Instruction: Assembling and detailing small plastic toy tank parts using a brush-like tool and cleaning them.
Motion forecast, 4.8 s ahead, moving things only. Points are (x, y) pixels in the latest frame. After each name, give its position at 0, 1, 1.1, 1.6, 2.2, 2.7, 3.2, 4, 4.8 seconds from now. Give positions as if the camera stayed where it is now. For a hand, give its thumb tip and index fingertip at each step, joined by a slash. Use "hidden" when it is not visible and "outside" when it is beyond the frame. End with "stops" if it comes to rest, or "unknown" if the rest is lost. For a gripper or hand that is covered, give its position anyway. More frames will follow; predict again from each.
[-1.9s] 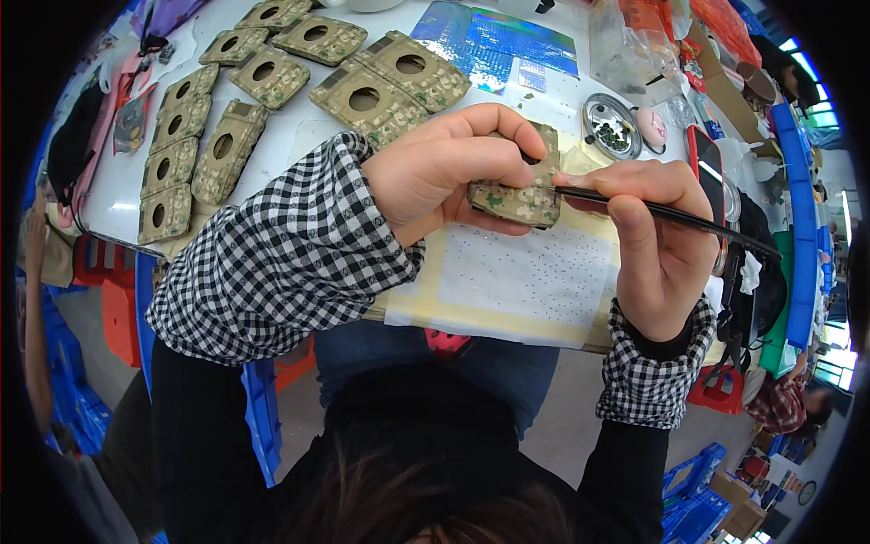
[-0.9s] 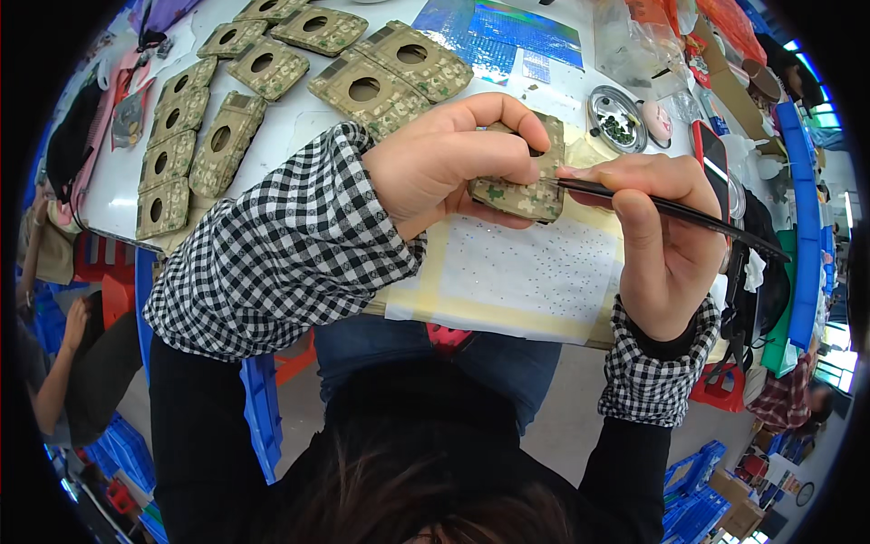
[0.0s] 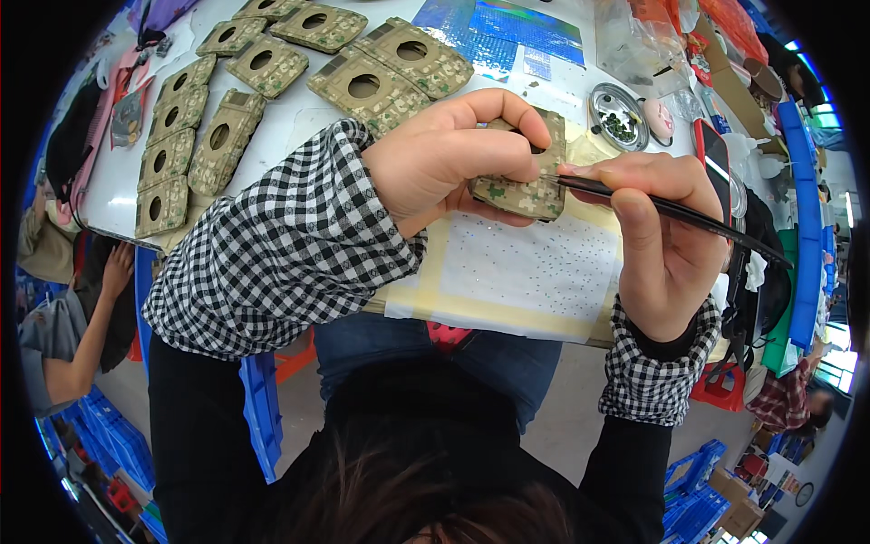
camouflage toy tank hull: (523, 167) (523, 166) (524, 166) (523, 167) (515, 141) (532, 149) (533, 171) (532, 172) (520, 133)
black tweezers: (670, 207) (671, 207) (671, 206) (675, 204) (706, 202) (666, 215) (680, 217) (675, 217) (703, 208)
thin glue applicator stick: hidden hidden hidden hidden (622, 159) (615, 143) (618, 178) (613, 177) (618, 160)
left hand: (533, 163)/(539, 141) (530, 158)/(541, 140) (531, 158)/(542, 140) (531, 152)/(543, 142) (497, 81)/(522, 122) (534, 139)/(533, 135) (527, 165)/(539, 153) (526, 167)/(538, 152) (515, 108)/(529, 107)
right hand: (619, 194)/(617, 182) (606, 194)/(610, 175) (606, 194)/(610, 175) (627, 192)/(618, 178) (670, 156)/(677, 144) (632, 166)/(644, 157) (642, 178)/(630, 165) (639, 176)/(629, 166) (693, 182)/(700, 134)

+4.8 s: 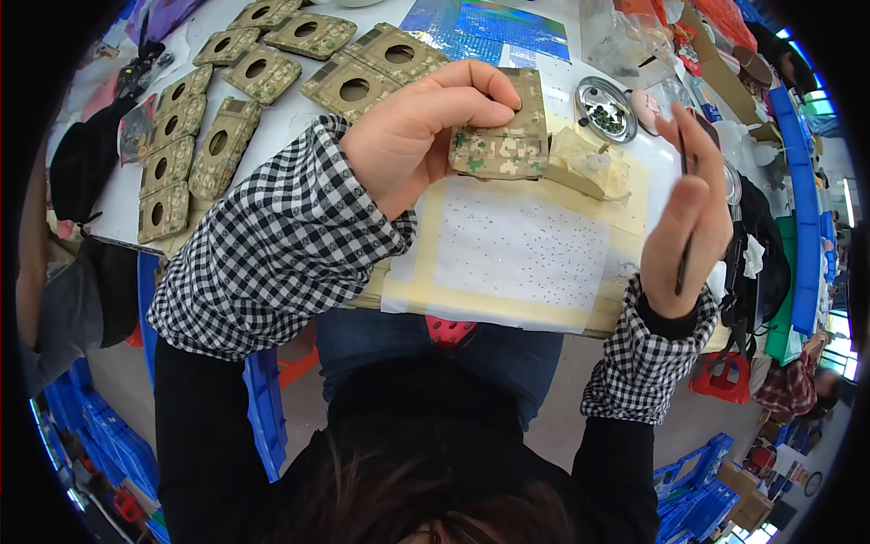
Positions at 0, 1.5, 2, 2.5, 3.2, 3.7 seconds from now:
camouflage toy tank hull: (503, 128) (509, 146) (510, 148) stops
black tweezers: (688, 190) (568, 276) (557, 268) stops
left hand: (496, 104)/(510, 103) (515, 124)/(525, 123) (507, 120)/(518, 112) (512, 125)/(523, 116) stops
right hand: (675, 164)/(682, 118) (510, 281)/(520, 265) (499, 274)/(505, 257) stops

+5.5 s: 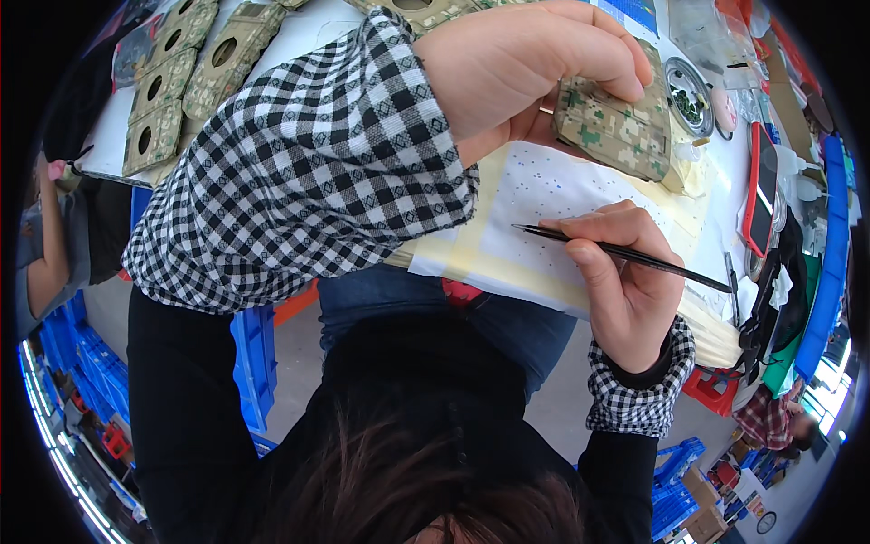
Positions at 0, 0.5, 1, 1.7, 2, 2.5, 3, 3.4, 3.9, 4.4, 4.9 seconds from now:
camouflage toy tank hull: (618, 112) (618, 113) (619, 113) (621, 113) (614, 107) (621, 111) (609, 101) (605, 135) (604, 146) stops
black tweezers: hidden (627, 254) (629, 255) (627, 254) (625, 252) (632, 261) (702, 286) (816, 235) (777, 236) (774, 243) (771, 249)
left hand: (635, 72)/(645, 71) (632, 76)/(638, 75) (639, 70)/(645, 68) (639, 72)/(648, 74) (640, 65)/(649, 68) (631, 74)/(637, 76) (635, 82)/(640, 81) (615, 115)/(631, 119) (625, 133)/(632, 134) stops

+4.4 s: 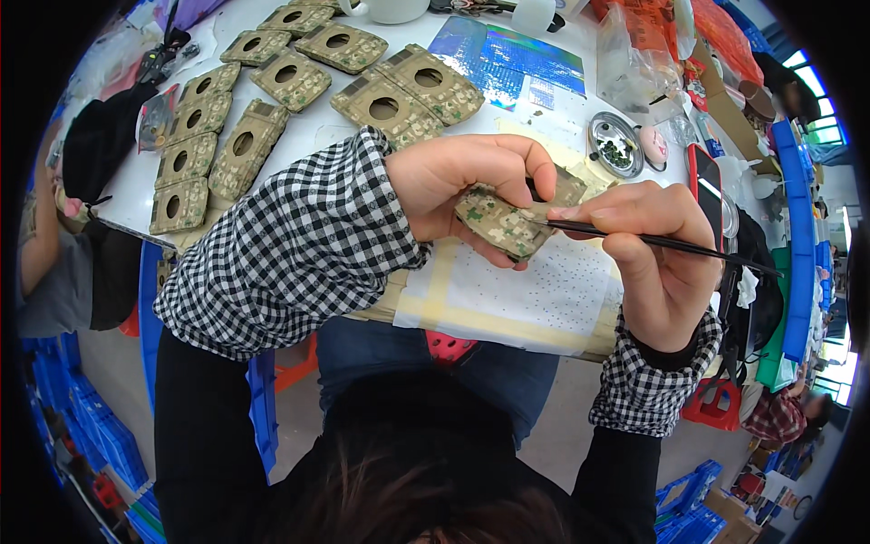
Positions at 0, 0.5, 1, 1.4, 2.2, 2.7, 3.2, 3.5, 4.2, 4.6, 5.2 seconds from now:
right hand: (590, 243)/(598, 218) (587, 250)/(597, 220) (609, 239)/(609, 216) (605, 241)/(605, 218) (607, 235)/(606, 217) (592, 243)/(597, 221) (593, 245)/(599, 219) (607, 238)/(605, 220) (606, 242)/(605, 220) (605, 241)/(607, 220) (613, 242)/(611, 216)

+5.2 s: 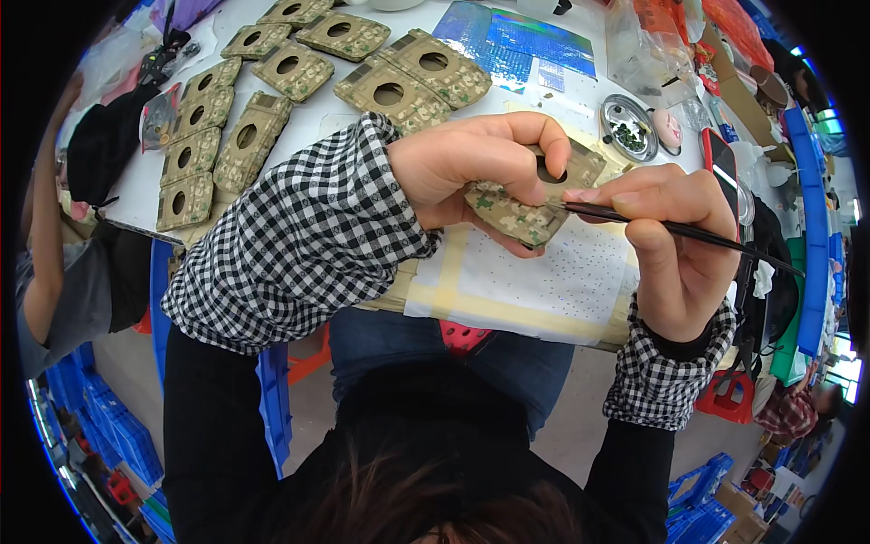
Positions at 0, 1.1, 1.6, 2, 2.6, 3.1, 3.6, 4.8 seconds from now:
camouflage toy tank hull: (536, 193) (541, 180) (542, 182) (543, 179) (561, 169) (566, 147) (540, 160) (533, 153)
black tweezers: (681, 228) (726, 197) (727, 197) (717, 196) (731, 208) (728, 216) (720, 217) (701, 220)
left hand: (541, 192)/(556, 168) (540, 187)/(559, 154) (541, 189)/(561, 156) (547, 167)/(559, 155) (571, 150)/(580, 145) (578, 131)/(584, 127) (564, 133)/(576, 132) (531, 165)/(547, 141)
right hand: (631, 225)/(628, 199) (708, 195)/(694, 156) (708, 192)/(693, 153) (688, 175)/(684, 158) (710, 167)/(702, 169) (716, 169)/(704, 171) (709, 160)/(700, 164) (658, 184)/(662, 171)

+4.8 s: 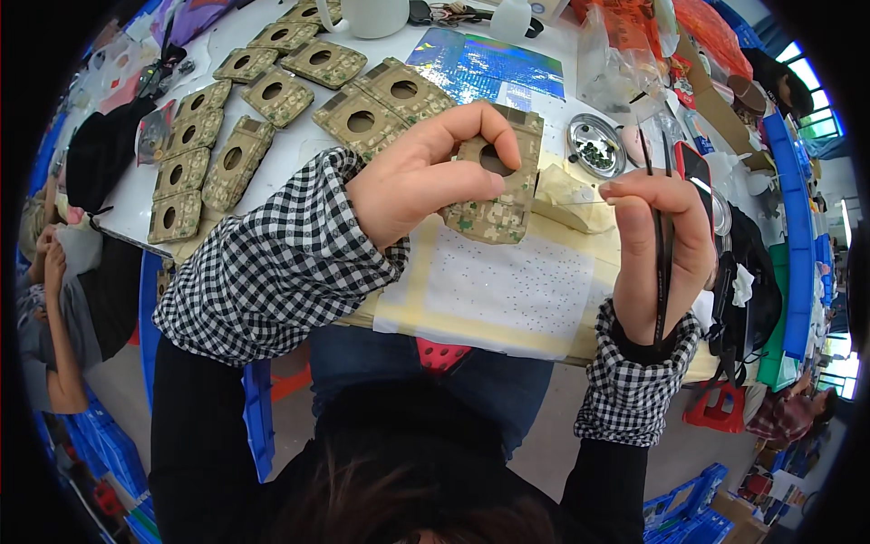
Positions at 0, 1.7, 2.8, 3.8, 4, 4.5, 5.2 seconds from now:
camouflage toy tank hull: (495, 175) (506, 176) (490, 174) (455, 142) (445, 208) (554, 350) (633, 357)
black tweezers: (662, 231) (627, 233) (672, 226) (720, 306) (719, 374) (709, 373) (701, 407)
thin glue applicator stick: (595, 190) (559, 203) (613, 196) (602, 197) stops
crumpled white tissue: (703, 309) (703, 309) (703, 309) (703, 309) (703, 309) (703, 309) (678, 368)
left hand: (491, 187)/(508, 164) (499, 207)/(517, 173) (481, 151)/(508, 143) (431, 121)/(461, 114) (417, 203)/(435, 183) (549, 352)/(561, 323) (638, 350)/(644, 339)
right hand: (616, 199)/(621, 187) (580, 201)/(583, 194) (653, 183)/(639, 180) (717, 278)/(734, 245) (714, 345)/(722, 332) (707, 356)/(700, 342) (700, 421)/(689, 381)

